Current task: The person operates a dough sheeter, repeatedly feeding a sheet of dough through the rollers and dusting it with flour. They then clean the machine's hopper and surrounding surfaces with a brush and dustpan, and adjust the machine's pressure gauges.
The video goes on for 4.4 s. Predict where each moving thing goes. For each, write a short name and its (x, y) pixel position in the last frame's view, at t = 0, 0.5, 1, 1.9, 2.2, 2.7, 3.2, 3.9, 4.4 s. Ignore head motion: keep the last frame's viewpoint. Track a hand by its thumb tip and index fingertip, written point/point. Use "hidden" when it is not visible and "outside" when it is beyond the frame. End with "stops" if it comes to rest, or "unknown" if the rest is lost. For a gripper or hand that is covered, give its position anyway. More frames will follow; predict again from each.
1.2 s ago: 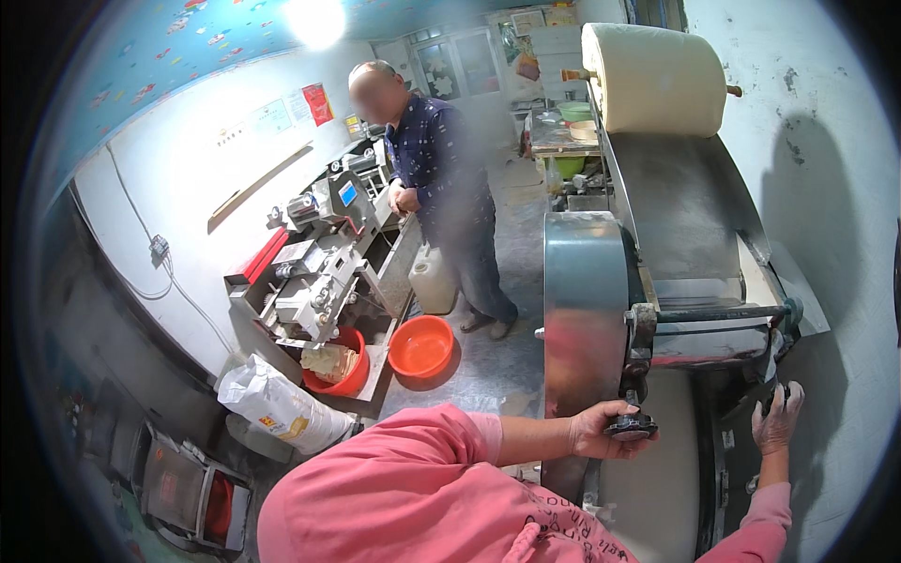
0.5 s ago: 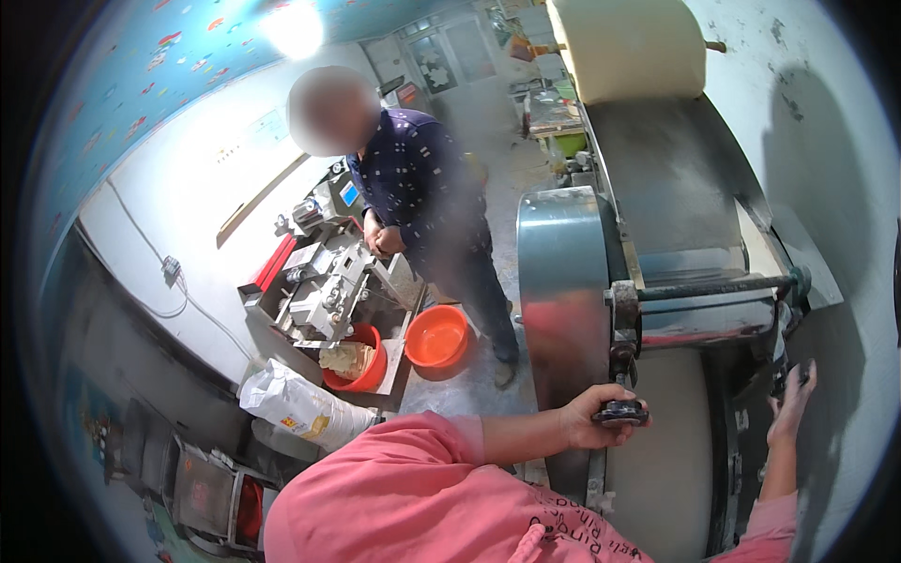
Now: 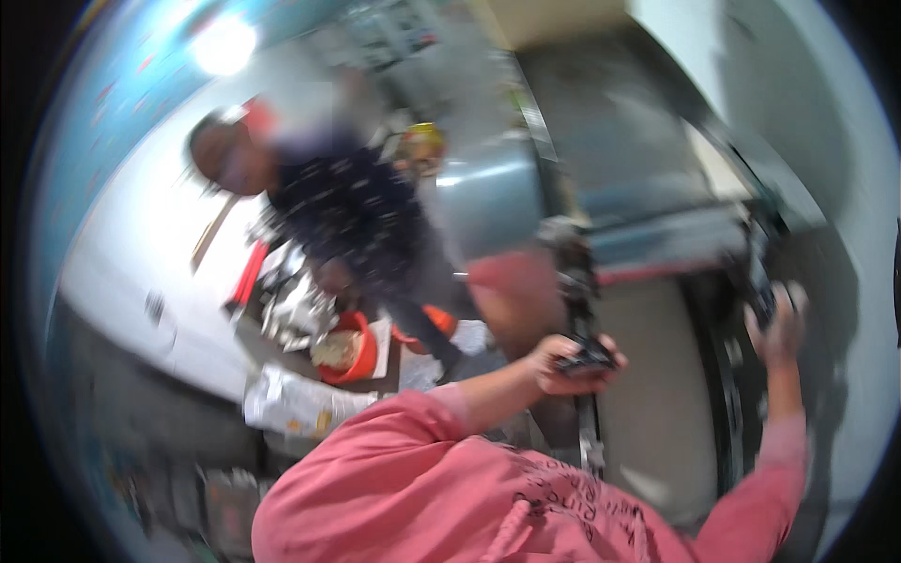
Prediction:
black adjustment knob with dial gauge: (584, 362) (557, 345) stops
black adjustment knob with dial gauge: (769, 303) (763, 287) (752, 281) stops
left hand: (565, 349)/(609, 343) (542, 322)/(576, 322) (533, 321)/(573, 320) (533, 323)/(572, 322) (536, 327)/(574, 323) stops
right hand: (756, 311)/(776, 283) (743, 274)/(771, 274) (746, 290)/(775, 256) (734, 286)/(776, 270) (729, 272)/(766, 282) (732, 271)/(765, 281) (730, 278)/(769, 278) (753, 284)/(766, 264) (750, 284)/(775, 268)

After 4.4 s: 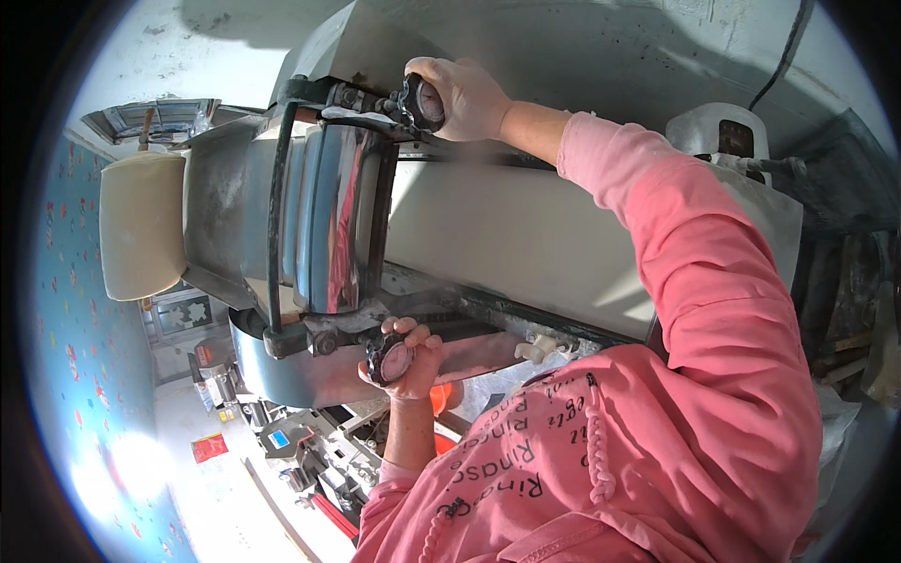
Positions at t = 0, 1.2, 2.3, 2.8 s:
black adjustment knob with dial gauge: (390, 359) (383, 332) (392, 330) (391, 335)
left hand: (364, 371)/(383, 330) (353, 392)/(360, 375) (338, 367)/(341, 348) (364, 380)/(341, 338)
right hand: (427, 108)/(411, 75) (373, 351)/(387, 309) (388, 361)/(391, 296) (404, 332)/(361, 330)

